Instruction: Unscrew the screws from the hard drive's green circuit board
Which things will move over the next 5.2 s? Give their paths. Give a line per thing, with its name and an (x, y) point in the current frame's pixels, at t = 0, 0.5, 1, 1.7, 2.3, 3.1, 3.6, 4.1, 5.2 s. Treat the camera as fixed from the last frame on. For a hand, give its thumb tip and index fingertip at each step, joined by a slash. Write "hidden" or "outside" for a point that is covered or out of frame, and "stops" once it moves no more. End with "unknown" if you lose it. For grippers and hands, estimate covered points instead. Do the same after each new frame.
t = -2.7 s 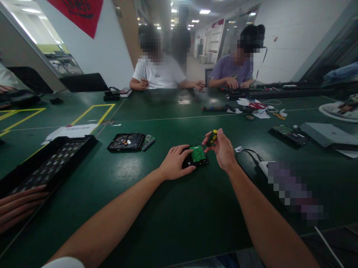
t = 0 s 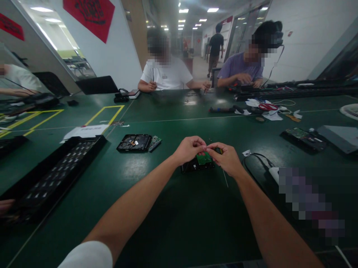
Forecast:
yellow and black screwdriver: (220, 158) (221, 156) (223, 157) (226, 158) (230, 164) (228, 161) (221, 156) (218, 157) (214, 158)
left hand: (207, 147)/(205, 147) (197, 145)/(198, 144) (202, 174)/(196, 151) (193, 170)/(190, 144) (193, 158)/(190, 148) (203, 173)/(194, 152) (201, 174)/(197, 154) (202, 175)/(204, 158) (201, 174)/(204, 161)
right hand: (206, 149)/(206, 149) (210, 149)/(210, 150) (208, 153)/(208, 155) (212, 153)/(213, 155) (214, 157)/(215, 157) (214, 154)/(215, 155) (211, 156)/(211, 156) (209, 159)/(209, 159) (209, 157)/(207, 159)

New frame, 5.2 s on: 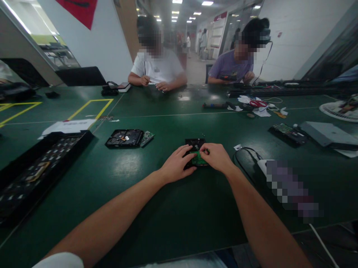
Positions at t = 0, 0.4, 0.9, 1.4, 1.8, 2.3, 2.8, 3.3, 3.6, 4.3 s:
yellow and black screwdriver: (207, 152) (209, 152) (208, 152) (208, 152) (217, 138) (218, 133) (219, 132) (211, 135) (210, 135) (208, 138)
right hand: (202, 151)/(200, 153) (203, 151)/(201, 152) (202, 152)/(201, 153) (202, 151)/(201, 153) (216, 139)/(214, 130) (215, 136)/(219, 122) (213, 136)/(224, 120) (206, 140)/(214, 124) (205, 140)/(213, 124) (202, 142)/(210, 127)

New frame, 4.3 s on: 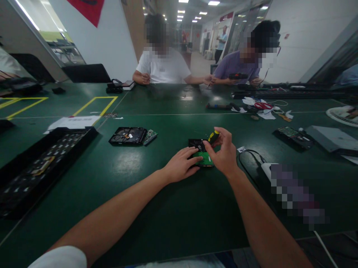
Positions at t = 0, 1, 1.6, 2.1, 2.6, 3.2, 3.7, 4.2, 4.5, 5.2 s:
left hand: (198, 168)/(203, 158) (199, 168)/(199, 153) (199, 167)/(197, 152) (200, 167)/(198, 151) (199, 167)/(200, 161) (199, 167)/(199, 164) (200, 172)/(203, 160) stops

